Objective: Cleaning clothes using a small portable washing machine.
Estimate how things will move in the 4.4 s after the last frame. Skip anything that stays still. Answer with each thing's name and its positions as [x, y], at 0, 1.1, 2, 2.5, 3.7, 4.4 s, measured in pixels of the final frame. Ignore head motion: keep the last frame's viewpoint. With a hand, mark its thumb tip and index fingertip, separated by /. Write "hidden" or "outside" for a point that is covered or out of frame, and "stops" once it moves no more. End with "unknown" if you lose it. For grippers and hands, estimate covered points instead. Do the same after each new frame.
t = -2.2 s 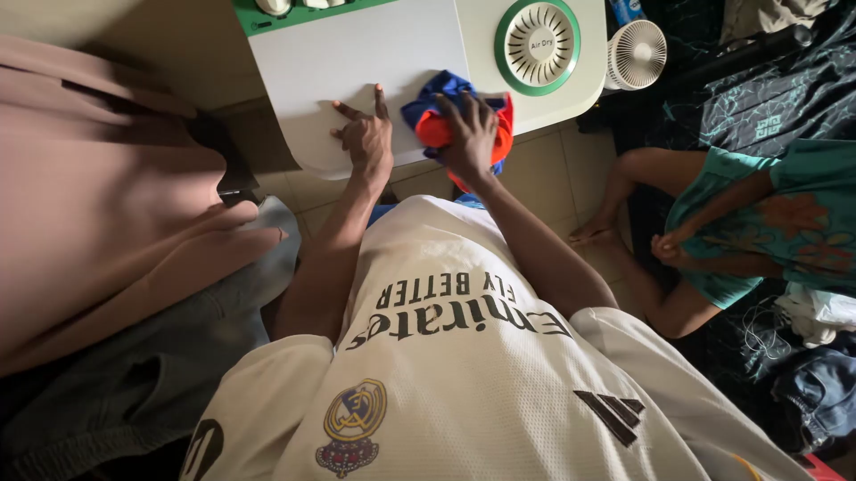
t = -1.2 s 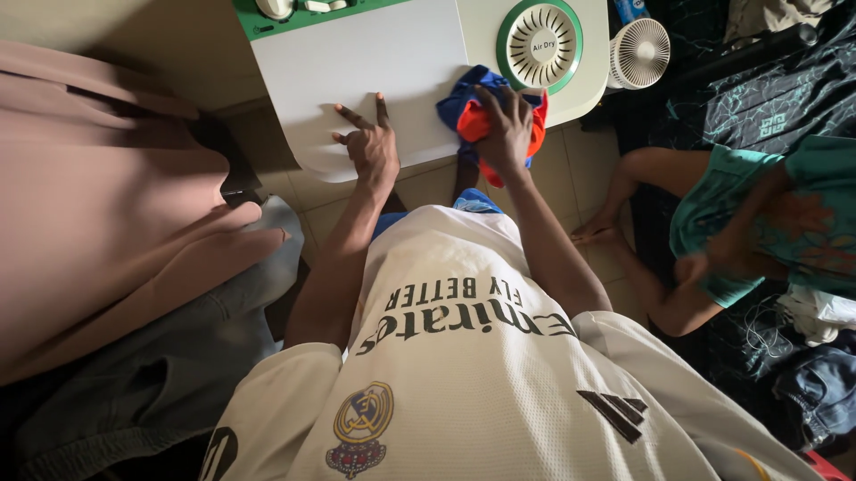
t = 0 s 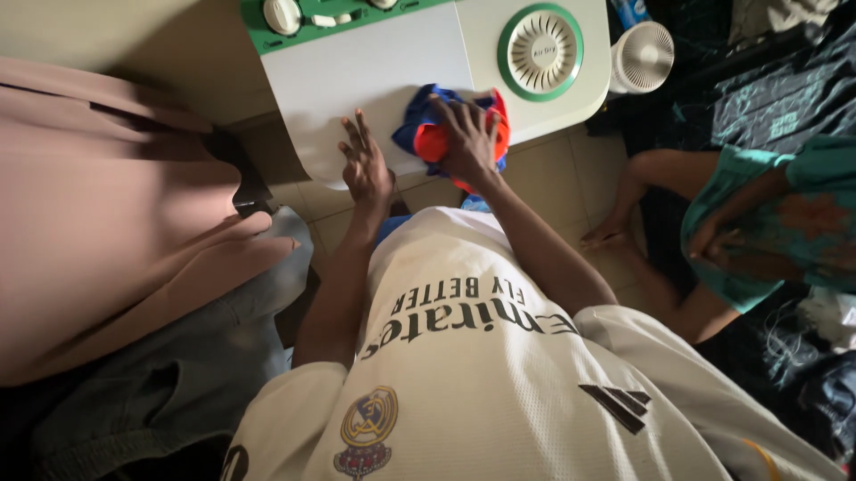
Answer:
blue and orange cloth: [453, 131] [436, 136] [442, 132] [435, 131] [414, 145] [431, 156]
left hand: [370, 159]/[356, 113] [381, 161]/[372, 122] [361, 166]/[322, 124] [363, 164]/[320, 117] [355, 175]/[316, 130] [333, 200]/[296, 164]
right hand: [440, 166]/[432, 100] [414, 176]/[403, 117] [422, 167]/[410, 111] [421, 163]/[402, 116] [399, 181]/[376, 132] [418, 186]/[398, 137]

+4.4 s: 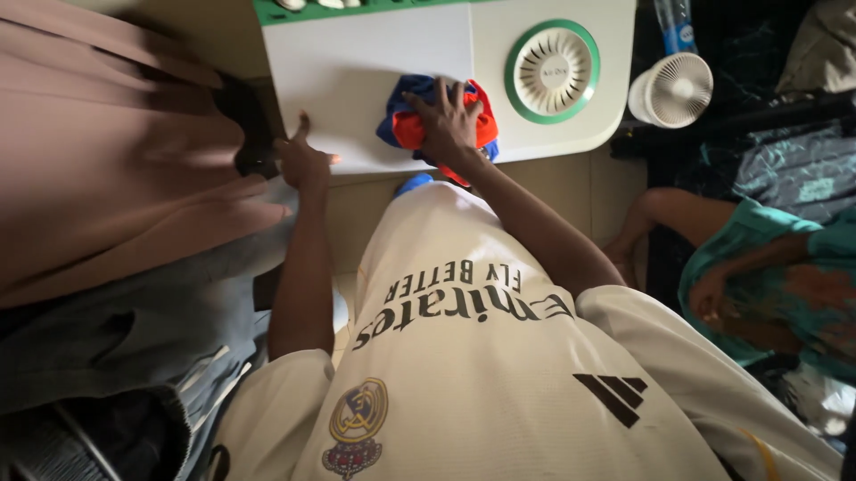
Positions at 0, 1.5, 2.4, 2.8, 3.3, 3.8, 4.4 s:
blue and orange cloth: [437, 122] [438, 138] [379, 127] [401, 134] [446, 140] [386, 120] [369, 54]
left hand: [333, 156]/[302, 112] [363, 137]/[335, 91] [333, 105]/[328, 105] [334, 95]/[316, 85] [326, 93]/[305, 85] [328, 78]/[324, 76] [324, 77]/[304, 67]
right hand: [420, 151]/[406, 95] [416, 156]/[417, 111] [359, 147]/[347, 100] [386, 156]/[368, 114] [421, 157]/[430, 110] [350, 148]/[358, 89] [339, 61]/[361, 8]

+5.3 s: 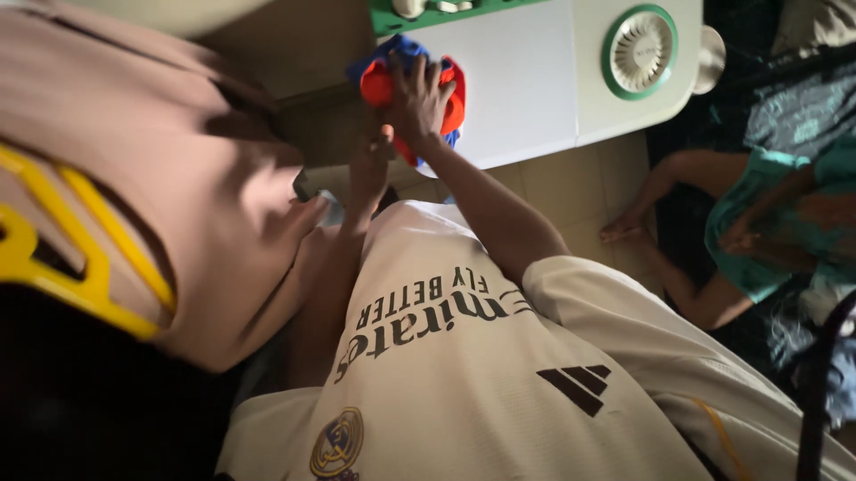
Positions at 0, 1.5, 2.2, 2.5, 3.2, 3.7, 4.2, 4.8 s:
blue and orange cloth: [411, 94] [400, 101] [405, 113] [389, 87] [398, 79] [501, 67] [469, 86] [413, 95]
left hand: [324, 203]/[335, 189] [382, 146]/[360, 135] [386, 139]/[364, 122] [387, 134]/[356, 113] [368, 165]/[314, 156] [377, 162]/[301, 142] [374, 167]/[297, 148] [372, 165]/[295, 147]
right hand: [378, 106]/[395, 51] [370, 134]/[372, 63] [383, 136]/[378, 79] [368, 107]/[349, 55] [384, 93]/[364, 47] [494, 68]/[487, 32] [435, 102]/[459, 40] [381, 119]/[393, 53]

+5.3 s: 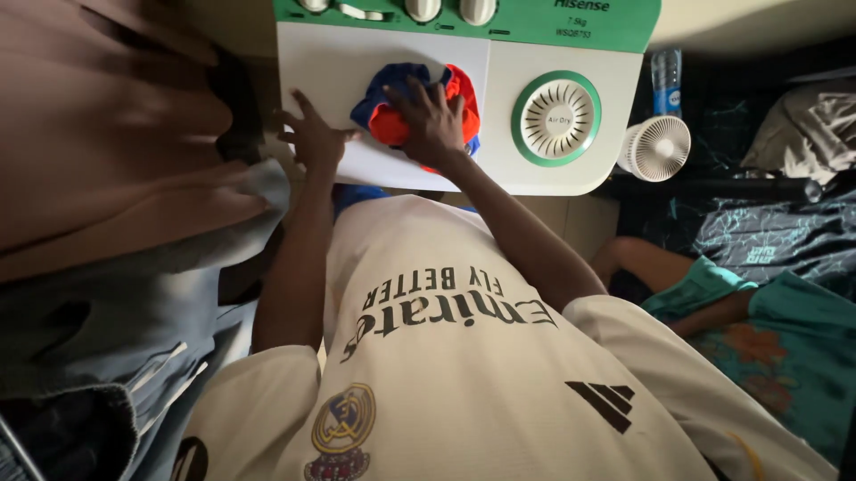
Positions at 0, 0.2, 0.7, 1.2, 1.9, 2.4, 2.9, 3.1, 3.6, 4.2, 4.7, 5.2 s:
blue and orange cloth: [420, 111] [451, 102] [458, 121] [395, 109] [356, 112] [429, 111] [412, 89] [385, 78] [399, 74] [456, 82] [429, 86] [425, 86]
left hand: [358, 130]/[290, 84] [356, 130]/[284, 85] [350, 140]/[277, 91] [330, 158]/[279, 113] [337, 138]/[310, 86] [346, 158]/[349, 97] [329, 104]/[359, 89] [322, 101]/[333, 94] [315, 81]/[313, 81] [338, 81]/[323, 79] [354, 112]/[365, 84] [346, 117]/[359, 83]
right hand: [392, 141]/[385, 81] [421, 134]/[426, 71] [426, 129]/[447, 77] [359, 119]/[385, 63] [328, 132]/[340, 67] [399, 104]/[436, 71] [377, 92]/[411, 42] [357, 92]/[377, 32] [363, 86]/[390, 27] [423, 71]/[475, 44] [390, 83]/[436, 41] [387, 92]/[425, 43]

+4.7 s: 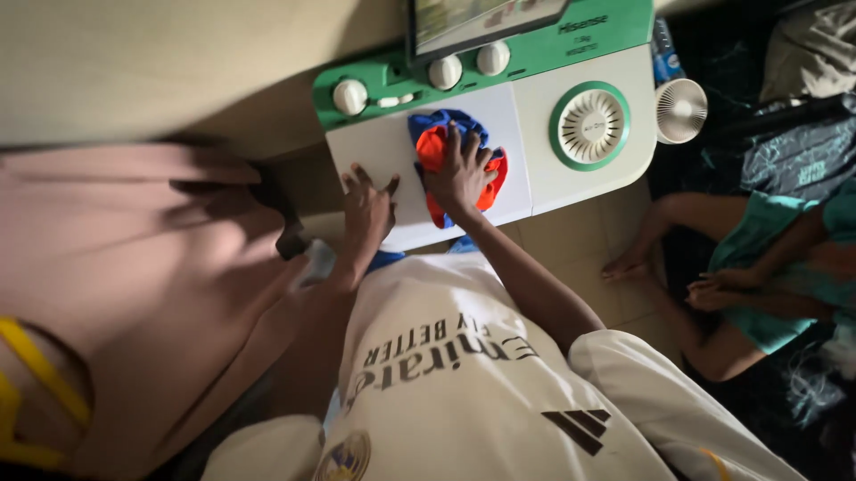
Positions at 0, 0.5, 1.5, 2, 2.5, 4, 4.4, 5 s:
blue and orange cloth: [456, 162] [452, 164] [452, 171] [450, 178] [450, 189] [419, 182] [415, 180] [448, 182]
left hand: [392, 202]/[396, 175] [386, 208]/[391, 177] [389, 203]/[392, 171] [374, 211]/[391, 176] [373, 215]/[390, 180] [378, 207]/[360, 156] [373, 205]/[357, 152] [369, 221]/[350, 161]
right hand: [419, 170]/[452, 122] [418, 179]/[443, 128] [418, 181]/[442, 134] [421, 178]/[451, 141] [416, 186]/[451, 150] [390, 204]/[396, 151] [383, 201]/[393, 148] [420, 182]/[446, 143]

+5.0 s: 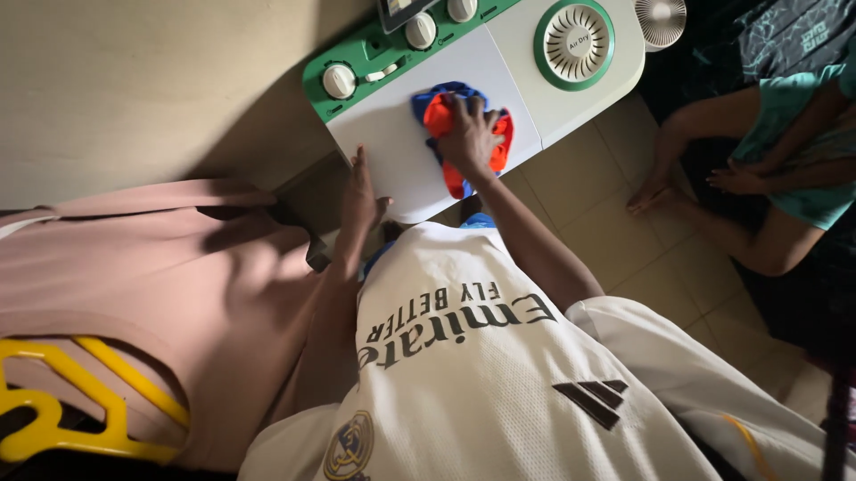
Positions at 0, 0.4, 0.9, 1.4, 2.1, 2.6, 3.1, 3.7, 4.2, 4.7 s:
blue and orange cloth: [463, 134] [491, 153] [457, 158] [388, 137] [411, 158] [486, 119] [494, 115] [391, 152] [332, 166] [337, 130]
left hand: [395, 199]/[359, 143] [398, 198]/[353, 151] [389, 194]/[338, 161] [376, 203]/[323, 178] [340, 142]/[313, 138] [380, 156]/[355, 145] [368, 178]/[352, 168] [352, 183]/[330, 181] [291, 203]/[277, 223] [297, 176]/[279, 187]
right hand: [434, 143]/[450, 93] [460, 157]/[488, 114] [420, 160]/[459, 113] [363, 160]/[372, 97] [406, 205]/[366, 158] [457, 152]/[471, 86] [458, 116]/[517, 86] [361, 186]/[369, 118] [340, 211]/[291, 186] [340, 176]/[295, 115]

